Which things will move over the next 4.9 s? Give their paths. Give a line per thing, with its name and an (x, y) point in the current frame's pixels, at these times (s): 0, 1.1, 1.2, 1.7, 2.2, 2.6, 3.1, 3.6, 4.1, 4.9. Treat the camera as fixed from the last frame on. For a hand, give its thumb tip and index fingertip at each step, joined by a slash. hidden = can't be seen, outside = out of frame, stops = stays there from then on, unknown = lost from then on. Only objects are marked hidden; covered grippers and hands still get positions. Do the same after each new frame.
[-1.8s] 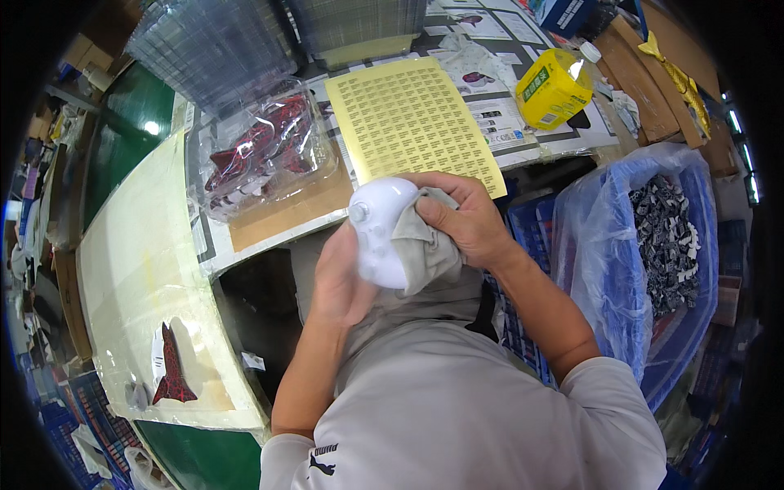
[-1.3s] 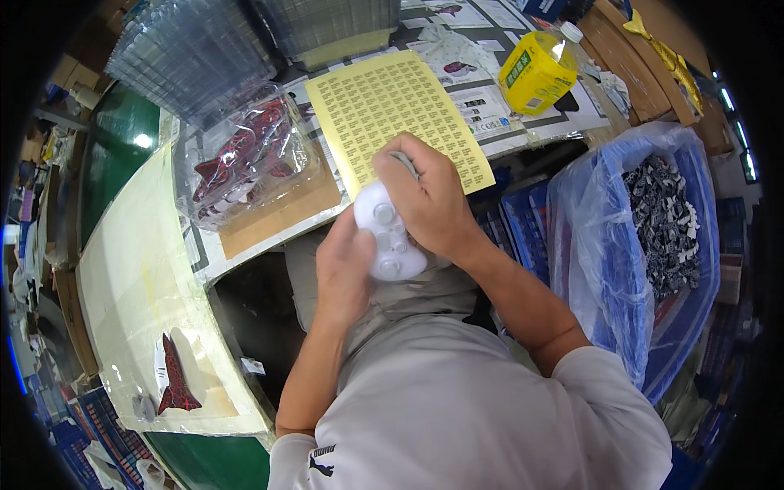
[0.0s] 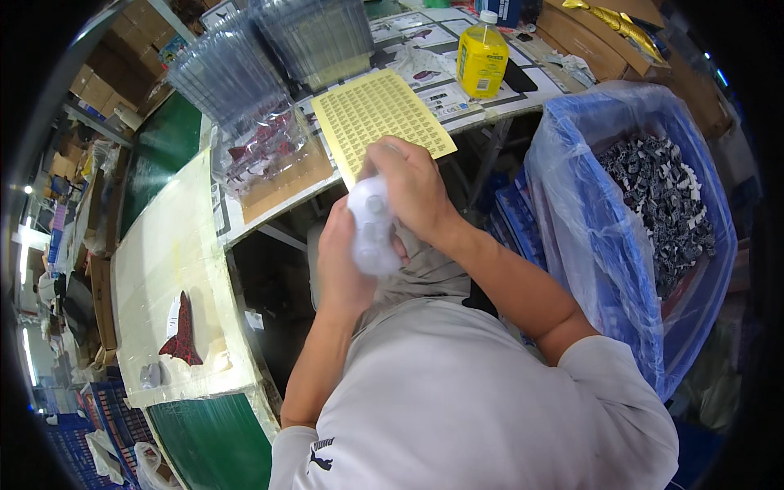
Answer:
white game controller: (372, 225) (354, 195) (351, 193) (355, 177) (322, 179) (328, 168) (227, 127) (279, 127) (284, 131) (143, 141)
grey wiping cloth: (390, 148) (470, 106) stops
whitish wiping cloth: (416, 60) (416, 60) (413, 65) (350, 122) (365, 157) (344, 171) (427, 85) (407, 75) stops
clear blister pack with red toy shark: (261, 145) (261, 145) (261, 145) (261, 145) (261, 145) (261, 145) (261, 145) (261, 145) (252, 148) (151, 162)
left hand: (345, 209)/(374, 197) (316, 182)/(356, 172) (312, 179)/(352, 169) (321, 165)/(349, 148) (291, 176)/(322, 155) (296, 170)/(321, 150) (238, 126)/(224, 110) (217, 134)/(216, 146) (216, 157)/(226, 162) (136, 198)/(143, 194)
right hand: (375, 155)/(371, 175) (414, 57)/(425, 56) (418, 54)/(429, 53) (364, 103)/(367, 103) (373, 141)/(370, 159) (342, 175)/(349, 166) (420, 90)/(433, 73) (366, 109)/(369, 108) (297, 130)/(305, 113) (287, 195)/(284, 183)

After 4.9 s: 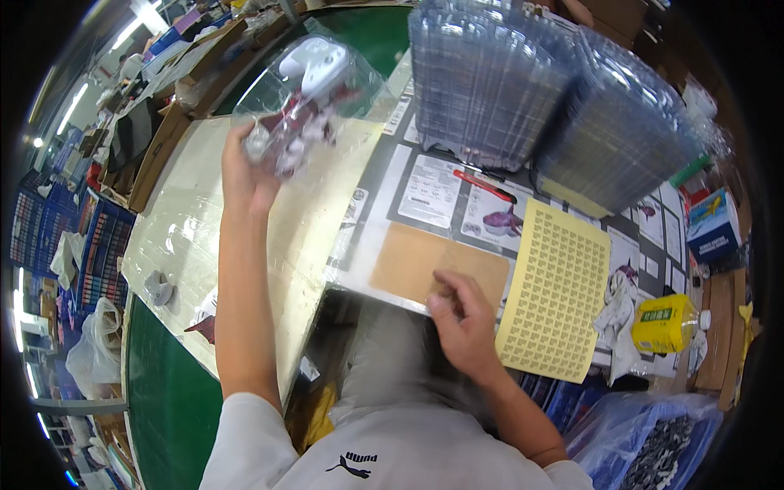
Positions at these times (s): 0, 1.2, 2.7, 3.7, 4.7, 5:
white game controller: (314, 65) (297, 67) hidden hidden hidden hidden
clear blister pack with red toy shark: (306, 104) (298, 86) hidden hidden hidden hidden
red and white toy shark body: (206, 318) (227, 308) (500, 308) (505, 313) (499, 333) (497, 340)
left hand: (257, 124)/(269, 116) (232, 314)/(230, 288) (506, 336)/(505, 292) (510, 344)/(512, 297) (503, 361)/(508, 300) (501, 368)/(505, 306)
right hand: (437, 300)/(441, 277) (523, 260)/(513, 262) (555, 222)/(555, 219) (554, 220)/(556, 221) (525, 302)/(517, 303) (520, 308)/(516, 306)

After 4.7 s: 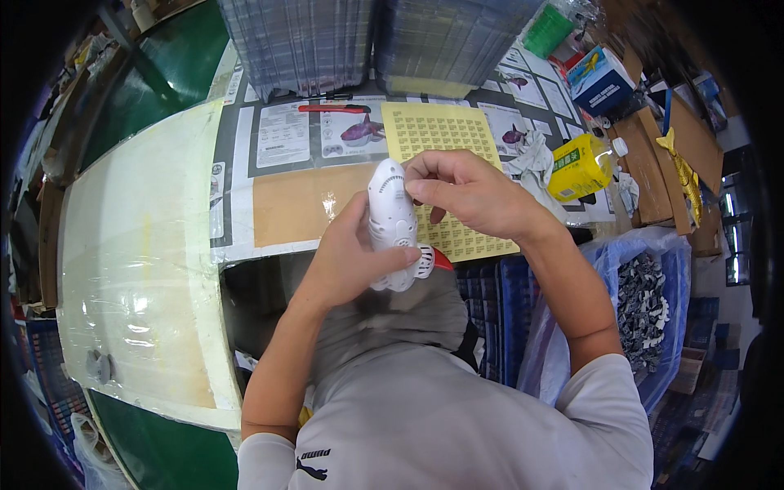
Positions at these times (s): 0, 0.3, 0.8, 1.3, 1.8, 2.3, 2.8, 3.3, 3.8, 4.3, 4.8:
red and white toy shark body: (394, 227) (394, 232) (425, 238) (438, 259) (439, 309) (435, 312) (359, 232) (280, 248) (273, 256) (276, 241) (280, 246)
red and white toy shark tail: hidden hidden hidden hidden hidden hidden (674, 291) (396, 235) (384, 259) (398, 264) (394, 256)
left hand: (417, 256)/(396, 199) (418, 263)/(395, 204) (447, 278)/(424, 213) (462, 246)/(444, 216) (412, 255)/(453, 275) (439, 344)/(437, 283) (370, 245)/(358, 204) (225, 256)/(269, 198) (220, 264)/(267, 210) (217, 255)/(274, 196) (226, 272)/(257, 204)
right hand: (409, 187)/(403, 194) (407, 195)/(404, 198) (435, 206)/(431, 173) (639, 281)/(632, 289) (576, 340)/(572, 345) (580, 339)/(577, 343) (670, 299)/(677, 294) (391, 270)/(397, 207) (371, 291)/(380, 231) (379, 302)/(393, 235) (370, 292)/(382, 233)

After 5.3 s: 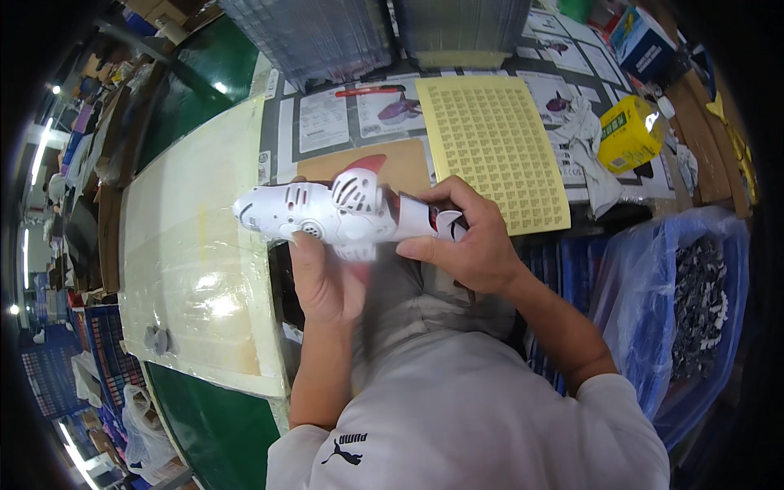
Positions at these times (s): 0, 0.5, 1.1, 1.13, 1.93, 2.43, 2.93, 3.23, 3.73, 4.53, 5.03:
red and white toy shark body: (321, 213) (327, 295) (232, 149) (239, 137) (253, 152) (318, 275) (356, 327) (328, 301) (436, 127) (319, 153) (347, 129)
red and white toy shark tail: (429, 220) (398, 229) (333, 134) (342, 121) (361, 151) (352, 188) (415, 234) (456, 240) (504, 114) (364, 151) (306, 174)
clear plastic blister tray: hidden hidden outside outside outside (350, 144) (355, 161) (355, 161) (355, 161) (355, 161) (343, 160)
left hand: (294, 235)/(302, 179) (359, 346)/(335, 267) (226, 188)/(220, 122) (229, 175)/(224, 108) (249, 191)/(264, 106) (323, 286)/(330, 216) (376, 340)/(368, 254) (265, 268)/(330, 228) (385, 232)/(358, 197) (360, 205)/(346, 168) (293, 187)/(283, 162)
right hand: (405, 254)/(418, 202) (403, 244)/(381, 207) outside outside outside (359, 154)/(364, 145) (422, 254)/(415, 243) (443, 211)/(410, 222) (446, 171)/(434, 101) (344, 150)/(335, 135) (342, 173)/(355, 156)

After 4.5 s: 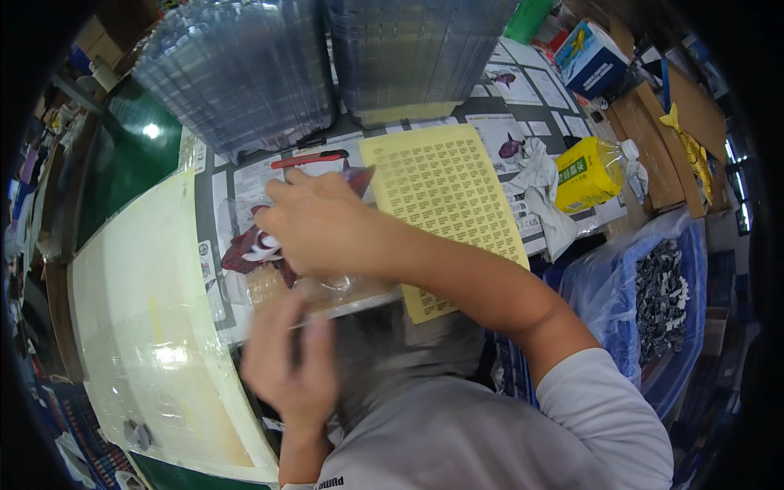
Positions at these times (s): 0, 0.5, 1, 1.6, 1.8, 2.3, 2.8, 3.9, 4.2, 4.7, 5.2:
red and white toy shark body: (263, 243) (291, 217) (284, 218) stops
red and white toy shark tail: (318, 257) (256, 277) (285, 267) stops
clear plastic blister lid: hidden hidden hidden hidden hidden hidden (519, 73) (286, 213) stops
white game controller: hidden hidden hidden hidden hidden hidden hidden hidden (128, 396) (281, 336) (365, 336)
left hand: (323, 315)/(302, 280) (244, 295)/(228, 267) (238, 300)/(227, 262) (345, 25)/(347, 0) outside (372, 11)/(376, 9) (77, 62)/(140, 26) (116, 400)/(111, 421) (122, 387)/(114, 386) (208, 327)/(240, 293) (329, 367)/(331, 335)
right hand: (290, 241)/(278, 222) (296, 277)/(306, 252) (336, 172)/(347, 141) outside outside outside unknown

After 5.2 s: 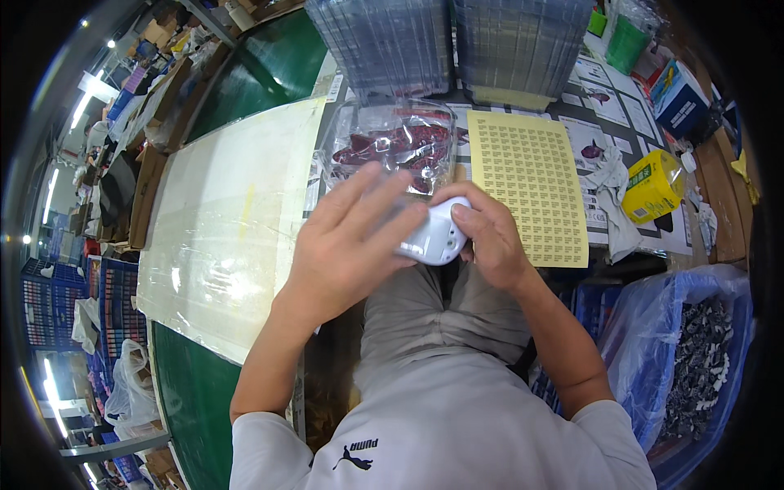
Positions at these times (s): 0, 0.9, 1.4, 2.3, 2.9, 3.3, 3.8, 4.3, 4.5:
red and white toy shark body: (392, 142) (392, 142) (392, 142) (382, 144) (373, 145) (311, 153) (257, 65) (256, 43) (256, 43)
clear plastic blister tray: (392, 154) (392, 154) (392, 154) (392, 154) (388, 153) (339, 166) (265, 69) (268, 46) (268, 46)
clear plastic blister lid: (393, 142) (393, 142) (393, 142) (393, 142) (391, 145) (343, 157) (264, 64) (267, 42) (267, 42)
white game controller: (432, 233) (414, 237) (429, 239) (433, 106) (419, 145) (358, 145) (261, 43) (267, 30) (267, 30)
left hand: (392, 253)/(407, 206) (379, 216)/(428, 217) (396, 218)/(444, 226) (428, 134)/(397, 98) (329, 135)/(324, 141) (278, 156)/(281, 136) (240, 71)/(247, 77) (271, 45)/(255, 41) (331, 28)/(328, 6)
right hand: (454, 210)/(433, 208) (457, 197)/(433, 193) (474, 193)/(442, 197) (469, 206)/(459, 212) (428, 155)/(460, 128) (411, 162)/(433, 126) (451, 204)/(452, 188) (440, 77)/(451, 82) outside

